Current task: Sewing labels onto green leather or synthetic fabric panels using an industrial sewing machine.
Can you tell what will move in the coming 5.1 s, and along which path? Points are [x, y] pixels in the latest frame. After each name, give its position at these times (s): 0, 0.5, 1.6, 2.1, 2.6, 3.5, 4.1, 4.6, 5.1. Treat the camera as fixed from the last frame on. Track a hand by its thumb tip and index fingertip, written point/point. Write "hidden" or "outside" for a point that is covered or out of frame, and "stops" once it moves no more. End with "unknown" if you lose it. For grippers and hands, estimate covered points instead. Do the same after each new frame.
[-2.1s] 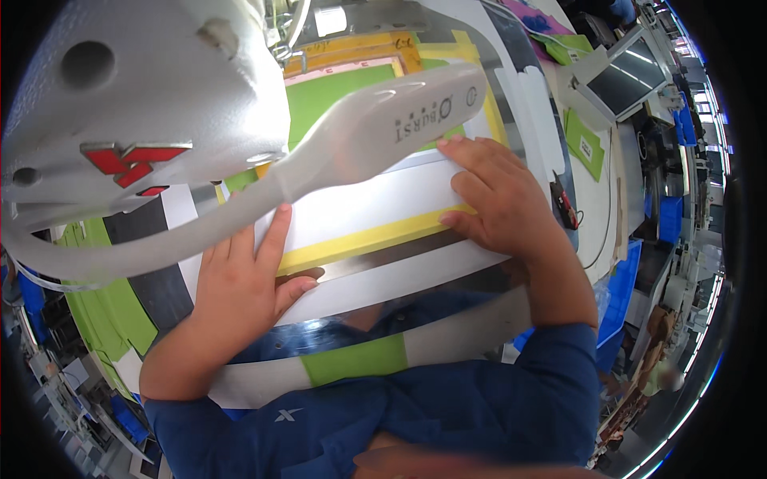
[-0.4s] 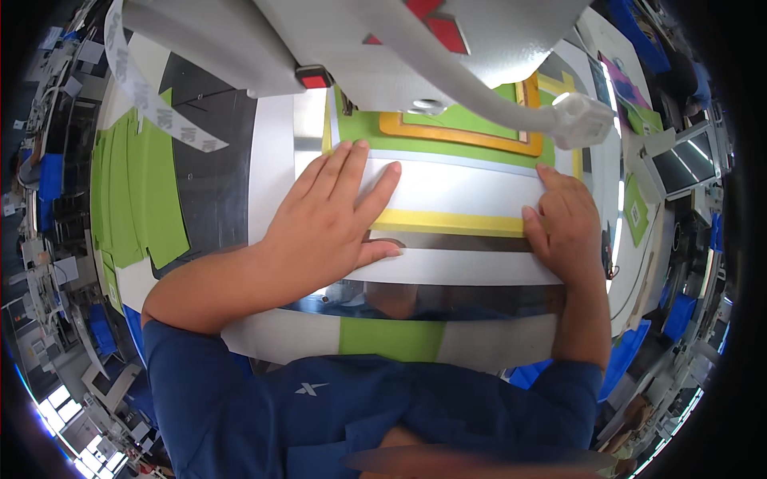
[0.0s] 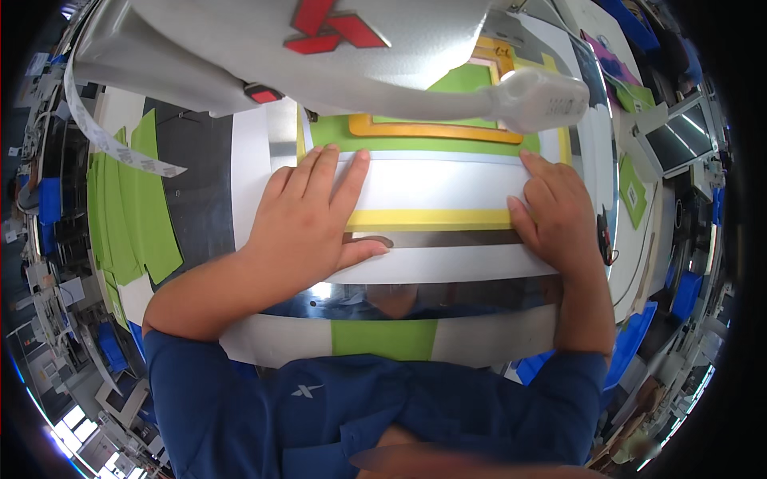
large green leather panel: [422, 143] [446, 123] [331, 139] stops
small green patch with white brand label: [633, 192] [633, 192] [638, 189] [440, 110] [429, 109] [409, 108] hidden hidden hidden
left hand: [372, 248]/[365, 158] [373, 212]/[359, 131] [394, 197]/[380, 127] [370, 190]/[342, 128] [397, 193]/[388, 123] [373, 199]/[361, 126] [377, 205]/[372, 130] [450, 243]/[446, 160] [451, 236]/[457, 156]
right hand: [518, 201]/[535, 196] [516, 202]/[530, 193] [644, 190]/[645, 190] [473, 91]/[474, 87] [444, 116]/[430, 97] [399, 72]/[373, 57] [392, 72]/[380, 49] [433, 102]/[427, 79] [445, 85]/[432, 74]

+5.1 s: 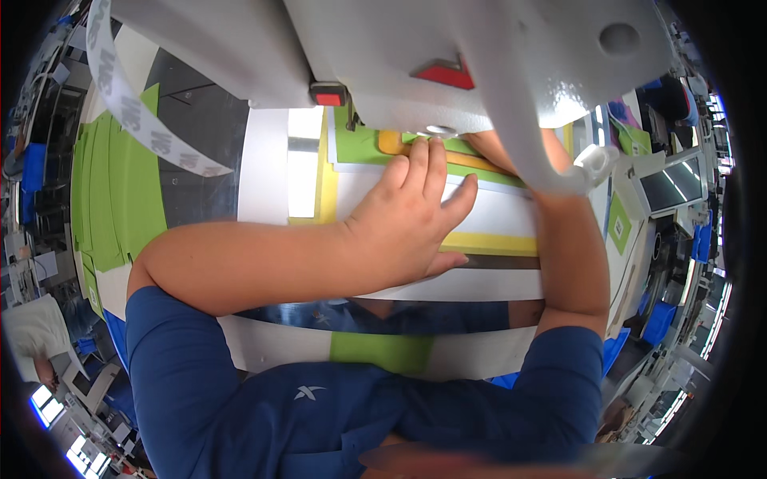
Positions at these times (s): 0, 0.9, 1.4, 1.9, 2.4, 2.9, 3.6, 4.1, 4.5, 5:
small green patch with white brand label: hidden hidden hidden [433, 158] [452, 170] [481, 192] [480, 189] [483, 200] [480, 193] [482, 194]
left hand: [454, 254]/[470, 179] [453, 239]/[458, 171] [447, 257]/[466, 185] [436, 300]/[461, 229] [442, 283]/[459, 208] [438, 253]/[461, 171] [438, 259]/[469, 170] [464, 244]/[492, 168] [473, 220]/[490, 154] [454, 238]/[478, 172]
right hand: [470, 108]/[457, 95] [455, 96]/[447, 88] [452, 118]/[446, 96] [453, 150]/[442, 140] [505, 163]/[496, 142] [511, 179]/[512, 157] [508, 180]/[511, 172] [511, 185]/[510, 173] [528, 168]/[527, 159] [503, 195]/[504, 180]

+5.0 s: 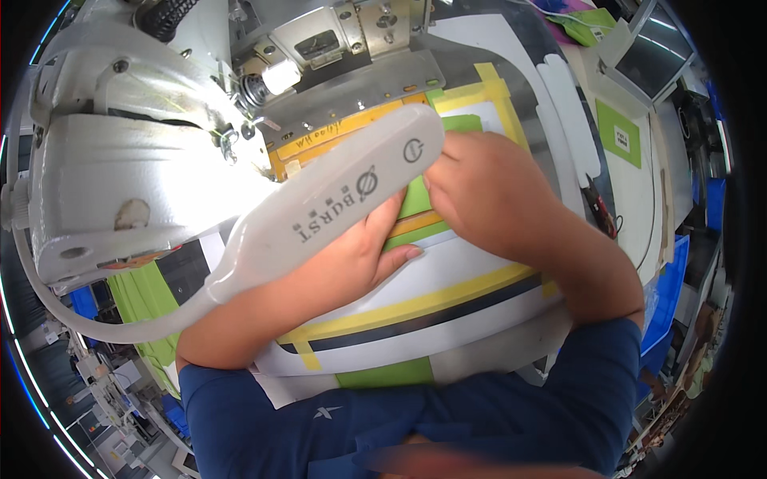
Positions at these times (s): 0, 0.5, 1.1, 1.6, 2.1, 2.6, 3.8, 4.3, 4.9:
small green patch with white brand label: [413, 198] [366, 167] [365, 179] [374, 176] [354, 201] [317, 210] [296, 221] [296, 224] [303, 190]
left hand: [408, 252]/[399, 178] [389, 270]/[372, 204] [371, 266]/[342, 207] [371, 270]/[343, 215] [343, 267]/[321, 207] [315, 281]/[295, 214] [305, 232]/[291, 191] [310, 233]/[296, 193] [307, 235]/[298, 190]
right hand: [438, 187]/[432, 171] [443, 191]/[437, 183] [448, 181]/[448, 182] [455, 179]/[431, 145] [430, 193]/[407, 155] [399, 201]/[363, 163] [366, 250]/[346, 218] [375, 276]/[379, 272] [374, 286]/[358, 266]

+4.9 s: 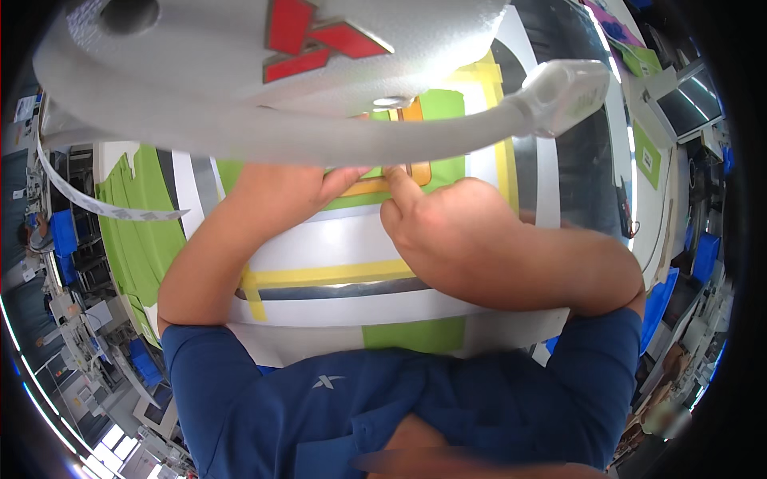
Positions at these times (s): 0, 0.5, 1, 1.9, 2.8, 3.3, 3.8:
large green leather panel: [354, 200] [354, 200] [354, 200] [354, 200] [373, 120] [343, 118] [295, 143]
small green patch with white brand label: [378, 116] [345, 140] hidden hidden [378, 89] [380, 85] [384, 88]
left hand: [359, 169]/[359, 120] [345, 161]/[350, 113] [331, 141]/[327, 96] [328, 110]/[321, 86] [241, 92]/[232, 81] [256, 104]/[245, 98] [288, 102]/[278, 97]
right hand: [426, 233]/[412, 209] [425, 238]/[408, 214] [410, 215]/[395, 187] [404, 216]/[389, 182] [409, 230]/[396, 190] [414, 223]/[401, 196] [417, 218]/[409, 182]

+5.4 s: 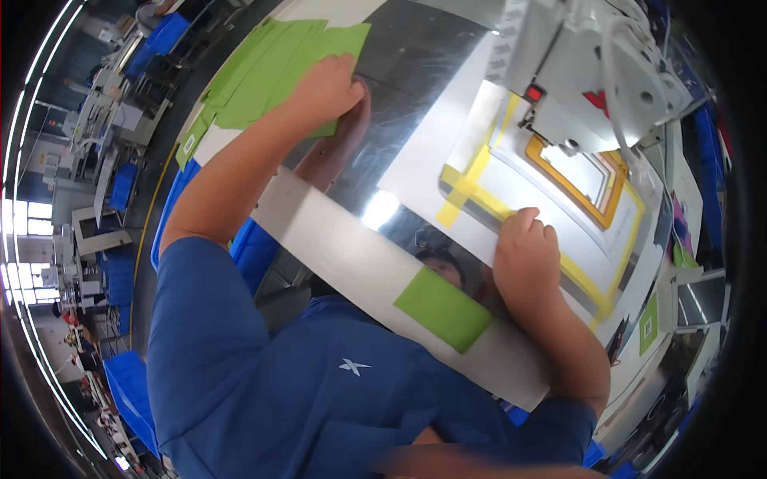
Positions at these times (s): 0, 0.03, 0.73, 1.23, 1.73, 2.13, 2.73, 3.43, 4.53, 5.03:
large green leather panel: [318, 66] [324, 59] [392, 55] [385, 70] [385, 70] [385, 70] [385, 70] [385, 70] [385, 70] [401, 53]
white backing piece: [646, 282] [646, 282] [646, 282] [643, 278] [644, 286] [552, 212] [579, 178] [588, 173] [586, 176] [581, 173]
left hand: [351, 84]/[343, 74] [356, 79]/[350, 71] [374, 98]/[388, 83] [492, 205]/[509, 193] [507, 240]/[526, 237] [503, 283]/[535, 258] [502, 278]/[548, 233] [503, 259]/[547, 215] [490, 239]/[524, 190] [408, 98]/[411, 88]
right hand: [513, 243]/[523, 218] [512, 244]/[522, 219] [625, 243]/[630, 251] [639, 293]/[641, 300] [650, 295]/[650, 298] [579, 241]/[587, 228] [582, 224]/[587, 217] [605, 220]/[607, 229] [590, 222]/[593, 219] [550, 195]/[553, 178]

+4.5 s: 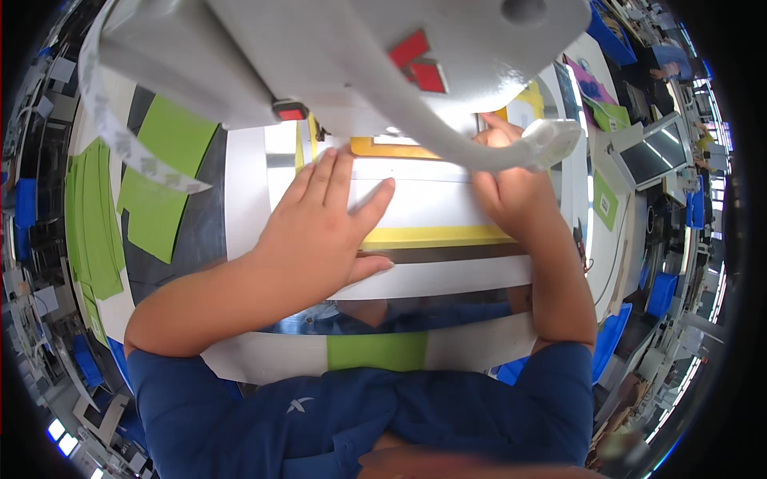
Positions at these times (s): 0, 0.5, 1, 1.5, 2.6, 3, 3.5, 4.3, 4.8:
large green leather panel: [165, 168] [168, 136] [194, 157] [204, 172] [440, 134] [442, 140] [431, 115] [432, 119] [441, 110]
white backing piece: [449, 132] [440, 135] [429, 139] [429, 139] hidden hidden hidden hidden hidden
left hand: [378, 258]/[384, 184] [210, 168]/[207, 153] [216, 220]/[223, 192] [245, 253]/[233, 213] [334, 207]/[326, 146] [335, 242]/[343, 177] [342, 269]/[356, 193] [351, 279]/[350, 192] [342, 279]/[343, 199]
right hand: [484, 161]/[486, 158] [418, 164]/[412, 143] [387, 232]/[387, 213] [326, 250]/[326, 192] [487, 212]/[513, 179] [489, 213]/[512, 179] [486, 227]/[503, 216] [481, 235]/[504, 221] [495, 219]/[507, 211]

